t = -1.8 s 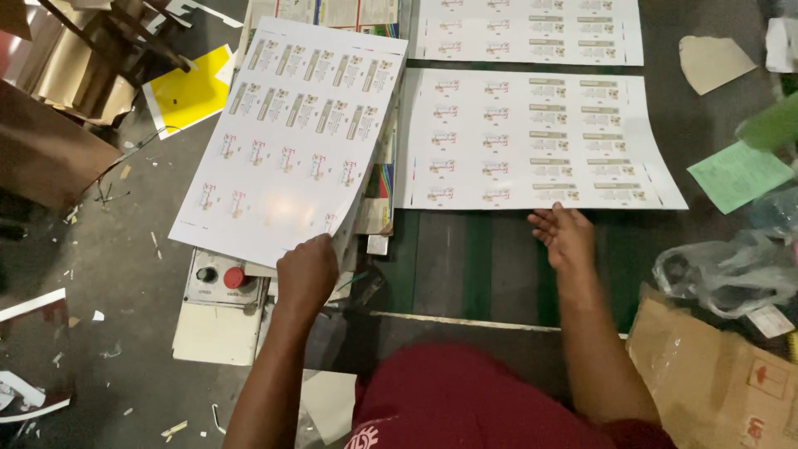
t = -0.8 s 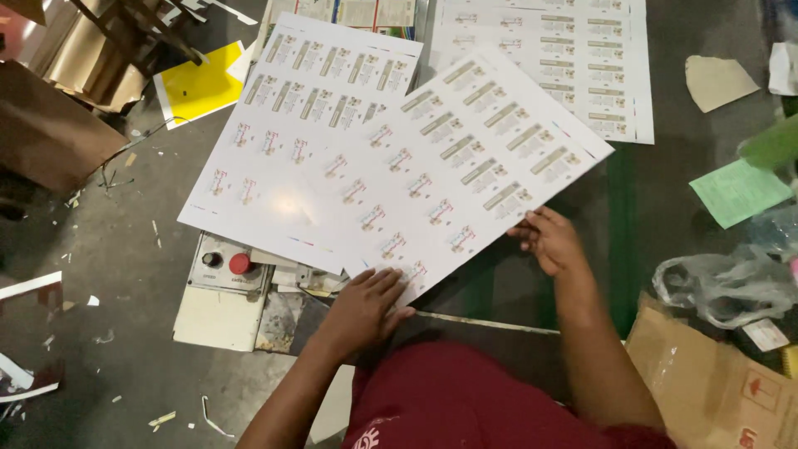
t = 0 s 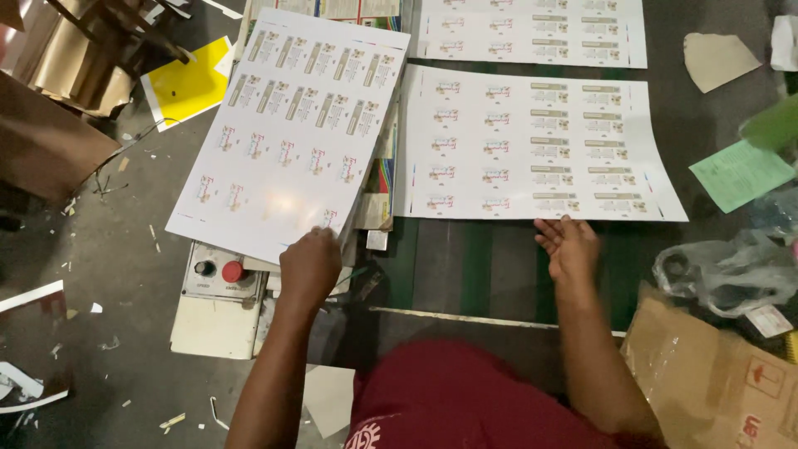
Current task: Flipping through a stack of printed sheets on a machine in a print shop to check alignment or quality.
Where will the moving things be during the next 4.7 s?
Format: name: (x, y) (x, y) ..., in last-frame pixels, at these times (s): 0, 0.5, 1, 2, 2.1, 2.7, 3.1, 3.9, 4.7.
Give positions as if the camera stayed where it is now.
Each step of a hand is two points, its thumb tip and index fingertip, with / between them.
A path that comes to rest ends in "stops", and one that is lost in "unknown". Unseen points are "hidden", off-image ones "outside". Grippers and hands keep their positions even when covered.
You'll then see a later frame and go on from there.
white printed sheet: (530, 143) (536, 92) (547, 30) (547, 30) (547, 30) (547, 30) (547, 30) hidden hidden
white printed sheet: (293, 135) (297, 131) (316, 144) (540, 135) (546, 122) (528, 51) stops
white printed sheet: hidden hidden (215, 165) (302, 130) (304, 131) (366, 140) (400, 163) (459, 175) (521, 57)
white printed sheet: hidden hidden hidden hidden hidden (248, 143) (248, 143) (248, 143) (279, 112)
left hand: (334, 242)/(327, 247) (321, 240)/(319, 247) (371, 271)/(376, 253) (351, 238)/(339, 237) (339, 239)/(338, 243) (368, 283)/(377, 257) (380, 291)/(387, 272) (397, 294)/(390, 256) (316, 247)/(316, 247)
right hand: (566, 217)/(560, 213) (567, 163)/(558, 160) (476, 189)/(467, 184) (564, 204)/(557, 202) (558, 188)/(550, 186) (515, 185)/(504, 180) (528, 196)/(516, 194) (529, 200)/(528, 194) (556, 98)/(551, 103)

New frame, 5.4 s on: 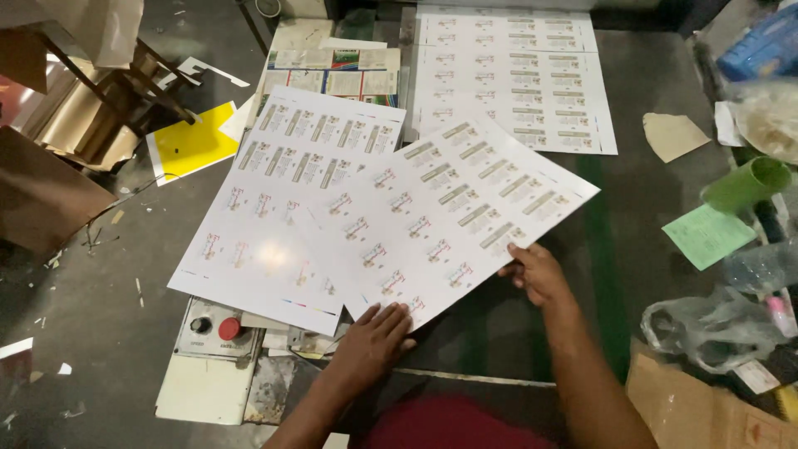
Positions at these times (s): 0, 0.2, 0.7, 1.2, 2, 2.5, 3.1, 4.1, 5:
white printed sheet: (436, 215) (510, 208) (527, 164) (538, 109) (538, 109) (538, 109) (538, 109) hidden hidden
white printed sheet: (281, 200) (281, 200) (314, 184) (317, 175) (533, 204) (541, 171) (550, 124) (550, 124) hidden
white printed sheet: hidden hidden hidden (386, 161) (386, 161) (317, 184) (321, 186) (537, 195) (525, 97)
white printed sheet: hidden hidden hidden hidden hidden hidden hidden (313, 184) (435, 196)
left hand: (398, 341)/(404, 313) (376, 301)/(367, 283) (334, 292)/(331, 294) (330, 287)/(331, 279) (360, 294)/(329, 268) (344, 298)/(331, 298) (339, 288)/(338, 279) (348, 293)/(328, 283) (391, 339)/(399, 313)
right hand: (512, 245)/(506, 246) (558, 256)/(553, 252) (551, 216)/(546, 213) (504, 237)/(496, 232) (562, 258)/(557, 254) (553, 222)/(546, 220) (489, 244)/(481, 238) (564, 249)/(559, 245) (496, 231)/(483, 231)

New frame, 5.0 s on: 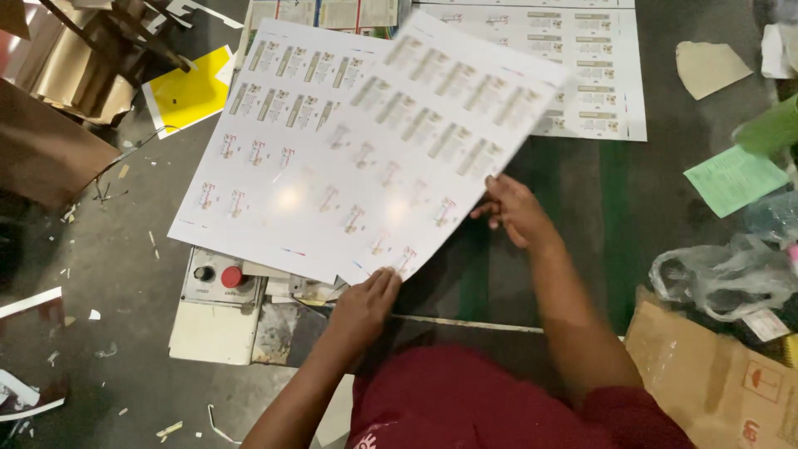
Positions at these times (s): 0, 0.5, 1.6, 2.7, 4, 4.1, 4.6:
white printed sheet: (418, 150) (539, 162) (499, 70) (499, 70) hidden hidden hidden
white printed sheet: (268, 140) (268, 140) (345, 158) (539, 150) (517, 34) stops
white printed sheet: hidden hidden (240, 149) (240, 149) (433, 173) (482, 169) (528, 142)
white printed sheet: hidden hidden hidden hidden (277, 146) (277, 146) (296, 139)
left hand: (385, 301)/(392, 275) (347, 253)/(317, 234) (381, 298)/(386, 277) (346, 248)/(308, 229) (402, 310)/(398, 289) (381, 282)/(372, 261) (333, 248)/(325, 253)
right hand: (492, 184)/(478, 184) (575, 222)/(571, 218) (486, 189)/(474, 188) (577, 217)/(573, 215) (510, 196)/(504, 199) (540, 202)/(537, 203) (559, 199)/(558, 194)

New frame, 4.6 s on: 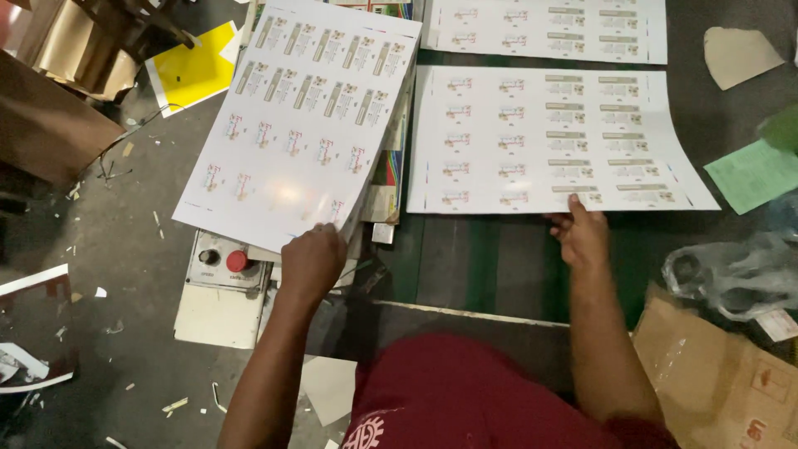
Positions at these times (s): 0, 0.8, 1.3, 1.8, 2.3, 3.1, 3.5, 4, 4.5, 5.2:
white printed sheet: (549, 140) (545, 66) (545, 66) (545, 66) (545, 66) hidden hidden hidden hidden hidden
white printed sheet: (302, 125) (377, 158) (524, 168) (554, 150) (555, 28) (555, 28) (555, 28) (555, 28) (555, 28) hidden
white printed sheet: hidden (251, 147) (251, 147) (251, 147) (302, 133) (499, 182) (565, 172) (551, 124) (558, 27) (558, 27)
white printed sheet: hidden hidden hidden hidden hidden (300, 127) (305, 126) (299, 137) (413, 166) (561, 185)
white printed sheet: hidden hidden hidden hidden hidden hidden hidden (365, 183) (365, 183) (305, 128)
left hand: (338, 238)/(329, 243) (394, 301)/(402, 277) (362, 245)/(347, 228) (350, 246)/(316, 225) (318, 242)/(316, 246) (395, 277)/(385, 256) (343, 242)/(329, 238) (312, 229)/(304, 238) (405, 312)/(415, 289) (338, 248)/(329, 240)
right hand: (574, 197)/(573, 191) (495, 183)/(480, 183) (576, 217)/(570, 215) (569, 214)/(564, 210) (545, 203)/(539, 199) (566, 208)/(561, 213) (597, 232)/(594, 227) (570, 187)/(558, 188) (492, 188)/(480, 188) (586, 240)/(581, 235)

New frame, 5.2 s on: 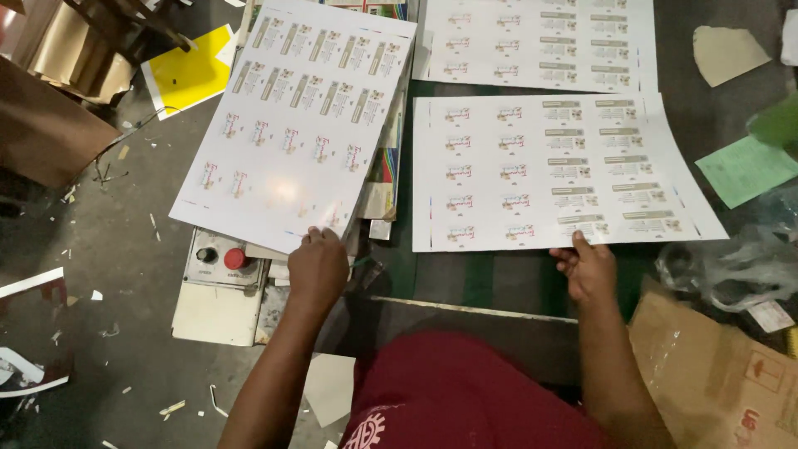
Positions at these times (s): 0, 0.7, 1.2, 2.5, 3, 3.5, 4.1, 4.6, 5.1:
white printed sheet: (551, 171) (566, 92) (566, 92) (566, 92) (566, 92) hidden hidden hidden hidden
white printed sheet: (297, 125) (288, 124) (443, 172) (542, 111) (584, 64) stops
white printed sheet: hidden (367, 151) (367, 151) (303, 121) (392, 154) (561, 186) (547, 143) (561, 29) (561, 29)
white printed sheet: hidden hidden hidden hidden (260, 157) (260, 157) (260, 157) (308, 182) (441, 213)
left hand: (332, 246)/(323, 238) (312, 225)/(312, 230) (418, 320)/(422, 296) (326, 235)/(326, 241) (394, 313)/(407, 286) (360, 245)/(340, 227) (351, 248)/(320, 236) (326, 234)/(317, 244) (405, 317)/(414, 290)
right hand: (578, 233)/(573, 228) (541, 204)/(529, 204) (508, 184)/(497, 191) (534, 173)/(525, 172) (493, 184)/(477, 184) (578, 251)/(572, 242) (554, 198)/(547, 196) (515, 225)/(506, 220) (486, 202)/(478, 201)

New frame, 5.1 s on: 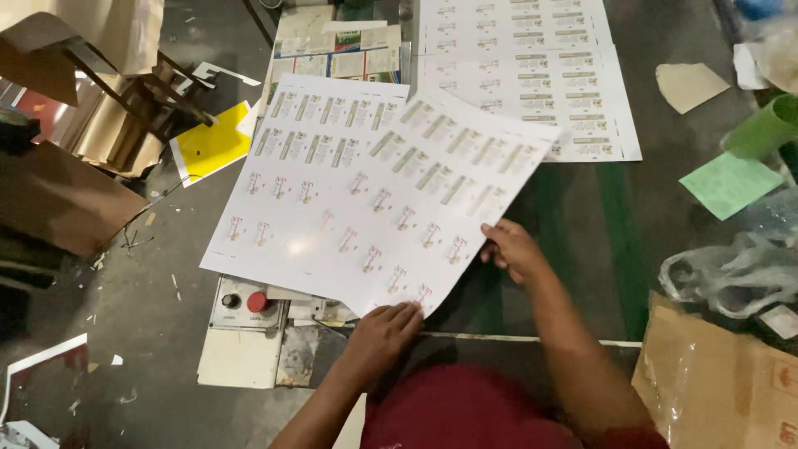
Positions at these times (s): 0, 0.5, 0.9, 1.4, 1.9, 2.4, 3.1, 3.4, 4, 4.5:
white printed sheet: (421, 206) (554, 198) (534, 163) (528, 78) (528, 78) (528, 78) (528, 78) (528, 78) hidden hidden
white printed sheet: (289, 185) (289, 185) (329, 169) (356, 169) (504, 209) (553, 203) (527, 101) stops
white printed sheet: hidden hidden hidden (253, 186) (253, 186) (325, 166) (355, 172) (449, 182) (550, 221) (540, 185)
white printed sheet: hidden hidden hidden hidden hidden hidden (256, 191) (256, 191) (324, 174) (325, 177)
left hand: (412, 336)/(419, 310) (367, 280)/(334, 261) (337, 265)/(333, 271) (387, 286)/(389, 269) (393, 292)/(380, 271) (347, 273)/(344, 274) (387, 303)/(394, 280) (413, 333)/(422, 308) (358, 283)/(334, 275) (338, 270)/(331, 279)
right hand: (483, 227)/(475, 228) (569, 255)/(563, 253) (535, 220)/(527, 221) (485, 231)/(476, 230) (551, 241)/(545, 241) (565, 258)/(561, 252) (495, 236)/(484, 239) (508, 218)/(503, 226) (582, 273)/(579, 270) (556, 233)/(547, 231)

